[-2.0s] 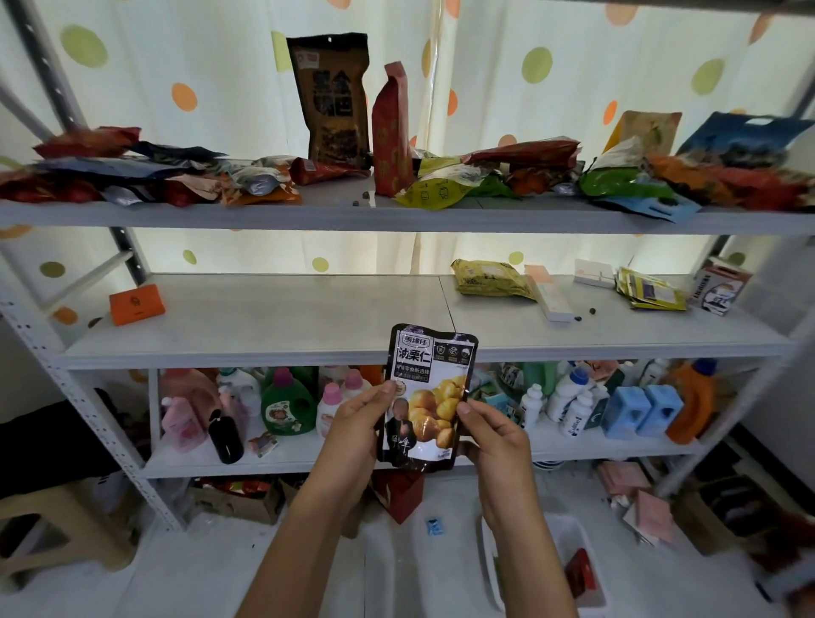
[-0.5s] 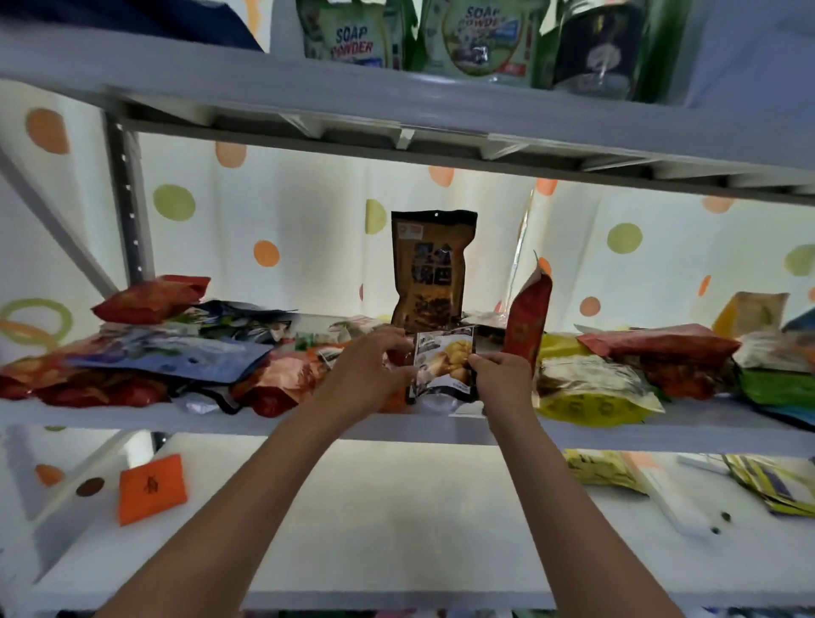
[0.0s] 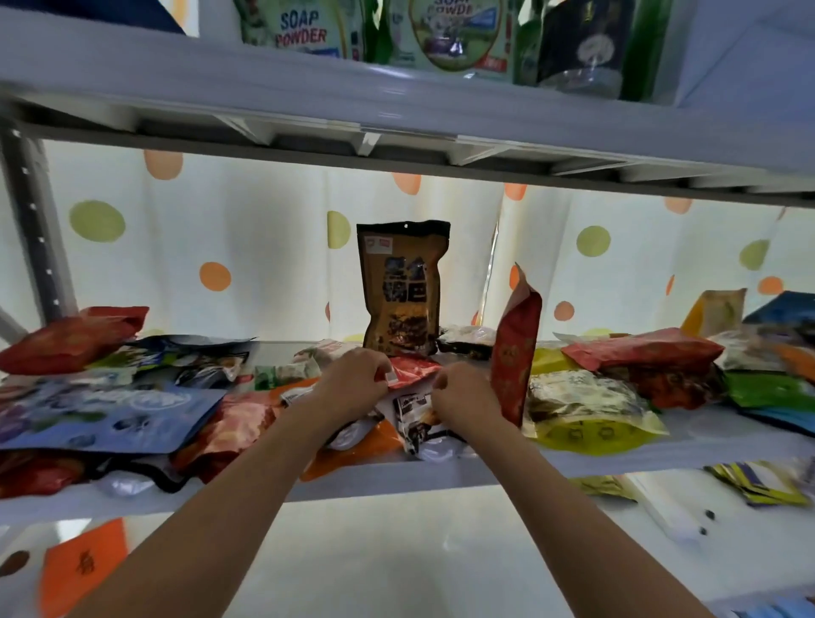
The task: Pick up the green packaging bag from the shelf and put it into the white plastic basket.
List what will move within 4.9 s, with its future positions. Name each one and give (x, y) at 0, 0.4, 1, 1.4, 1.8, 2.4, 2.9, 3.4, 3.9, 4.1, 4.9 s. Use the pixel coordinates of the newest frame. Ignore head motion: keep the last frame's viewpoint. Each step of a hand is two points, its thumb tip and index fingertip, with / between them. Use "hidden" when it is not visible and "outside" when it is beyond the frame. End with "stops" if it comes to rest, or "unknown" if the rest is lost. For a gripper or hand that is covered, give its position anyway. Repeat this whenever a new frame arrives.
small red pouch with torn top: (410, 371) (410, 365) (418, 356) (410, 327) (400, 327) (538, 617) outside hidden hidden outside outside
left hand: (384, 381)/(391, 375) (405, 379)/(389, 365) (417, 389)/(390, 347) (409, 369)/(373, 314) (416, 389)/(354, 314) (473, 577)/(488, 598) outside unknown
right hand: (442, 396)/(437, 407) (433, 372)/(421, 378) (445, 374)/(433, 380) (439, 352)/(442, 368) (436, 343)/(426, 333) (598, 578)/(576, 577) outside unknown

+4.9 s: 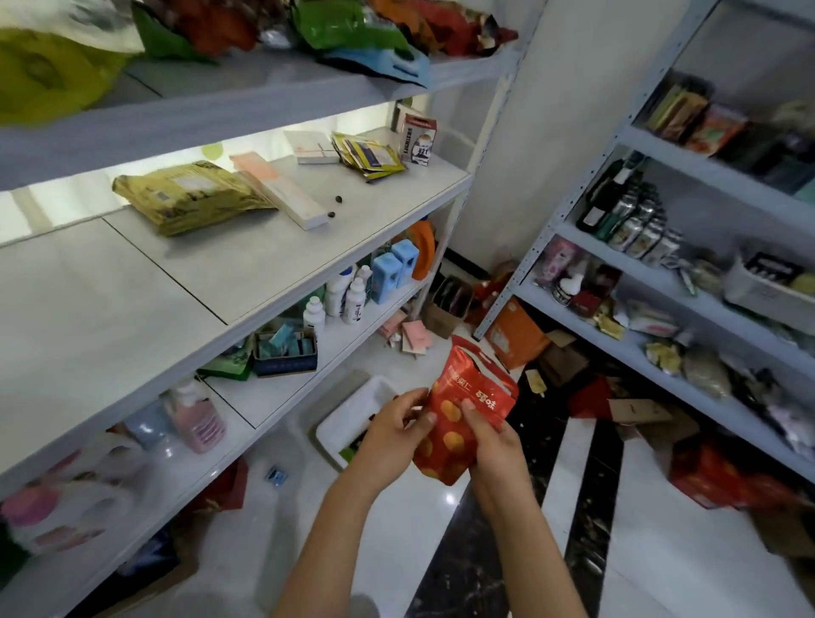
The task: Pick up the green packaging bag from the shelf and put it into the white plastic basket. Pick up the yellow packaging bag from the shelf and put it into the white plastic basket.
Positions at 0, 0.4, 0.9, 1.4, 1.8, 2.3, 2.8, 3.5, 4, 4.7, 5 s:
small red pouch with torn top: (463, 412) (454, 375) (415, 351) (401, 370) (398, 396) (397, 411) stops
left hand: (440, 406)/(431, 382) (437, 367)/(434, 360) (405, 338)/(410, 327) (391, 352)/(397, 345) (385, 384)/(394, 378) (389, 399)/(392, 401) (400, 396)/(400, 394) (467, 304)/(472, 288) (478, 257)/(470, 241) outside outside
right hand: (465, 398)/(465, 396) (465, 362)/(469, 356) (433, 344)/(429, 340) (414, 364)/(413, 364) (407, 398)/(408, 388) (407, 414)/(407, 404) (412, 414)/(416, 415) (486, 325)/(481, 306) (499, 270)/(488, 245) outside outside

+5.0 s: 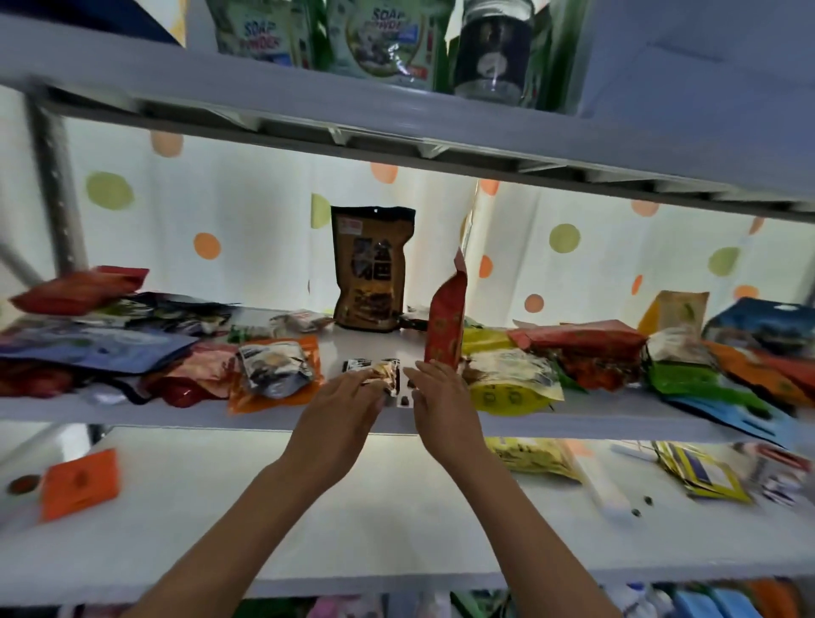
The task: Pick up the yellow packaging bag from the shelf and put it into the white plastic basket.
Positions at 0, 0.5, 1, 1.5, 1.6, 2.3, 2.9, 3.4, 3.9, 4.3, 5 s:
tall red walnut bag: (447, 316) (444, 326) (428, 317) (481, 360) (500, 395) (510, 571) outside outside outside (459, 614) (472, 590)
left hand: (380, 399)/(383, 389) (383, 385)/(389, 365) (388, 386)/(390, 366) (438, 376)/(430, 357) (452, 407)/(451, 393) (488, 596)/(474, 572) outside/(461, 579) outside/(468, 597) outside/(479, 601) (453, 606)/outside (421, 560)/(428, 579)
right hand: (422, 400)/(407, 373) (457, 326)/(462, 326) (458, 332)/(442, 340) (515, 388)/(497, 393) (529, 423)/(512, 431) (552, 572)/(526, 604) (489, 615)/outside (492, 594)/outside (498, 612)/outside (493, 616)/(483, 601) (503, 588)/(511, 585)

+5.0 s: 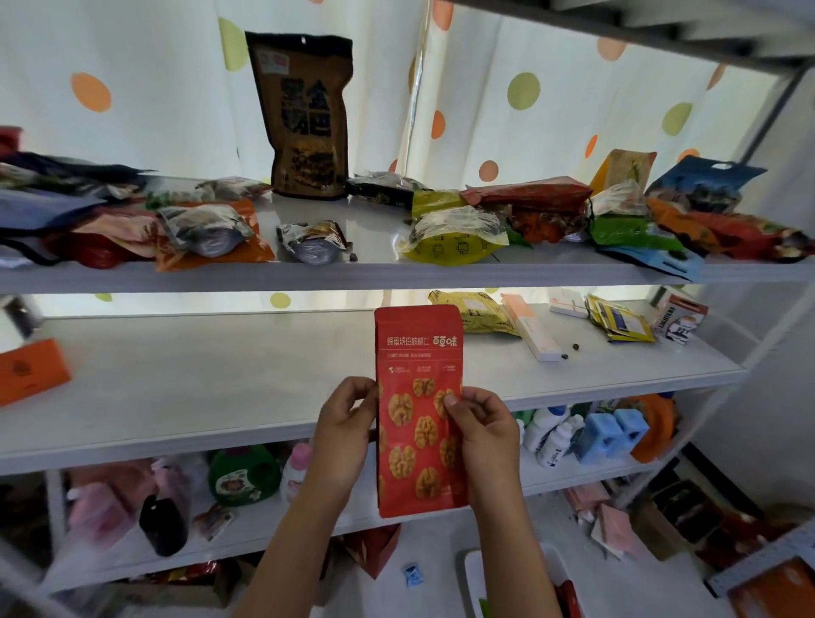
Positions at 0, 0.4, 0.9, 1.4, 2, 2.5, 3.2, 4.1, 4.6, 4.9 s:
tall red walnut bag: (422, 409) (379, 307) (258, 134) (143, 83) (157, 148) (163, 174) stops
brown and black snack bag: (304, 116) (304, 116) (304, 116) (304, 116) (304, 116) (292, 104) (304, 93) (304, 77) (422, 187) (445, 294)
left hand: (373, 383)/(380, 397) (343, 290)/(348, 291) (184, 116)/(202, 110) (61, 59)/(80, 60) (113, 87)/(67, 39) (263, 103)/(262, 80) (307, 124)/(281, 105) (287, 121)/(270, 109) (385, 200)/(375, 193) (451, 320)/(438, 309)
right hand: (446, 398)/(453, 396) (402, 285)/(410, 286) (264, 96)/(271, 93) (166, 77)/(161, 63) (169, 136)/(183, 129) (319, 82)/(327, 68) (303, 115)/(329, 94) (267, 94)/(324, 47) (448, 145)/(429, 161) (487, 252)/(444, 258)

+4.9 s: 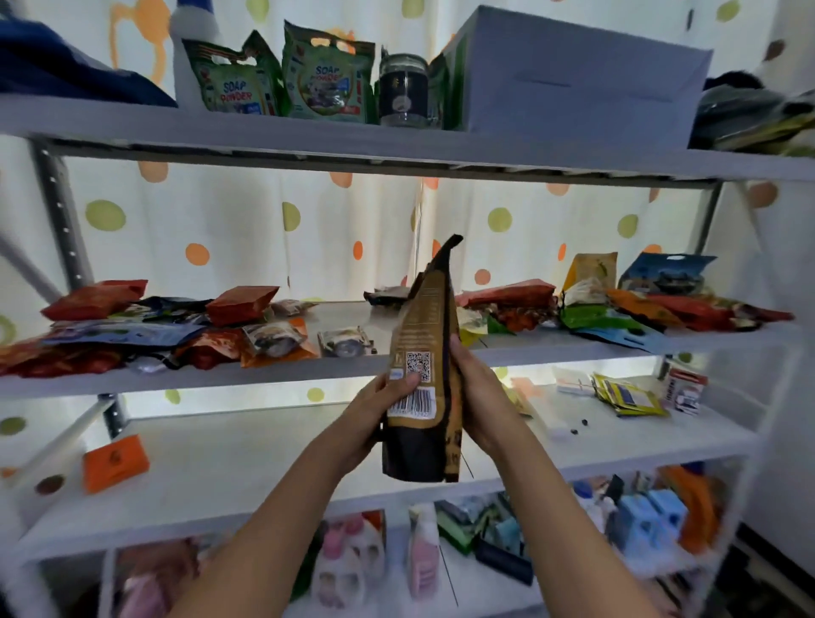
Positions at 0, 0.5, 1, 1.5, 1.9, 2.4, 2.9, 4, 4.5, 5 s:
brown and black snack bag: (425, 366) (417, 451) (417, 575) (411, 490) (352, 342) (315, 250) (331, 254) (338, 258) stops
yellow pouch with black lettering: (471, 325) (471, 325) (471, 325) (471, 325) (471, 325) (471, 325) (471, 325) (471, 325) (471, 325) (442, 340)
left hand: (427, 379)/(426, 378) (426, 479)/(373, 438) (360, 589)/(361, 578) (356, 502)/(359, 480) (383, 390)/(336, 323) (328, 270)/(308, 243) (318, 267)/(325, 258) (321, 259)/(317, 259) (373, 293)/(372, 295) (408, 343)/(410, 343)
right hand: (446, 339)/(426, 345) (448, 458)/(445, 459) (469, 581)/(464, 585) (453, 489)/(453, 506) (373, 331)/(377, 345) (321, 249)/(313, 252) (345, 257)/(347, 269) (375, 282)/(379, 271) (407, 308)/(416, 305) (409, 337)/(444, 327)

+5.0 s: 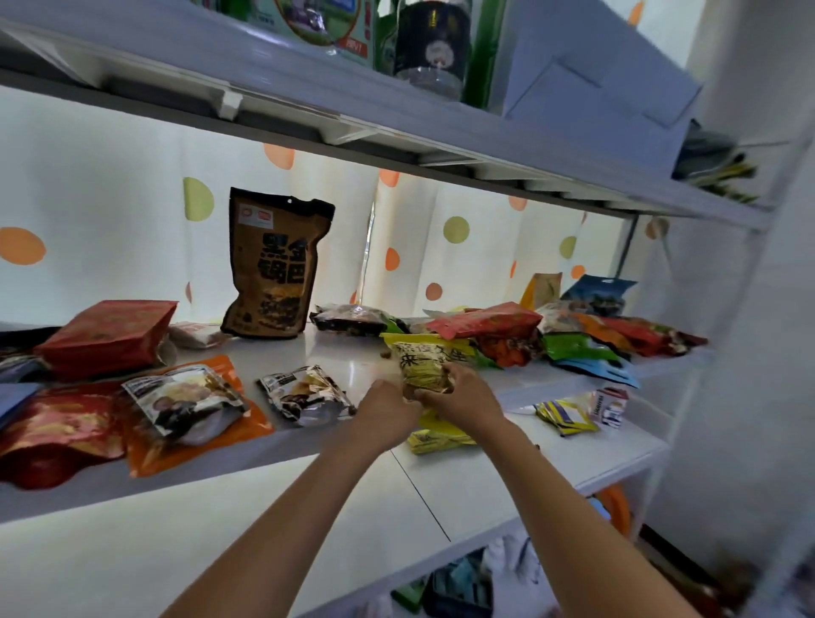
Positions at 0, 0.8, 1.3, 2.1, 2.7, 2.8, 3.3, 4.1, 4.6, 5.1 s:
yellow pouch with black lettering: (430, 382) (462, 540) outside outside outside outside outside outside outside outside
left hand: (412, 401)/(410, 398) outside/(468, 616) outside outside outside outside outside outside outside outside
right hand: (412, 392)/(441, 368) (510, 570)/(520, 535) outside outside outside outside outside outside outside outside

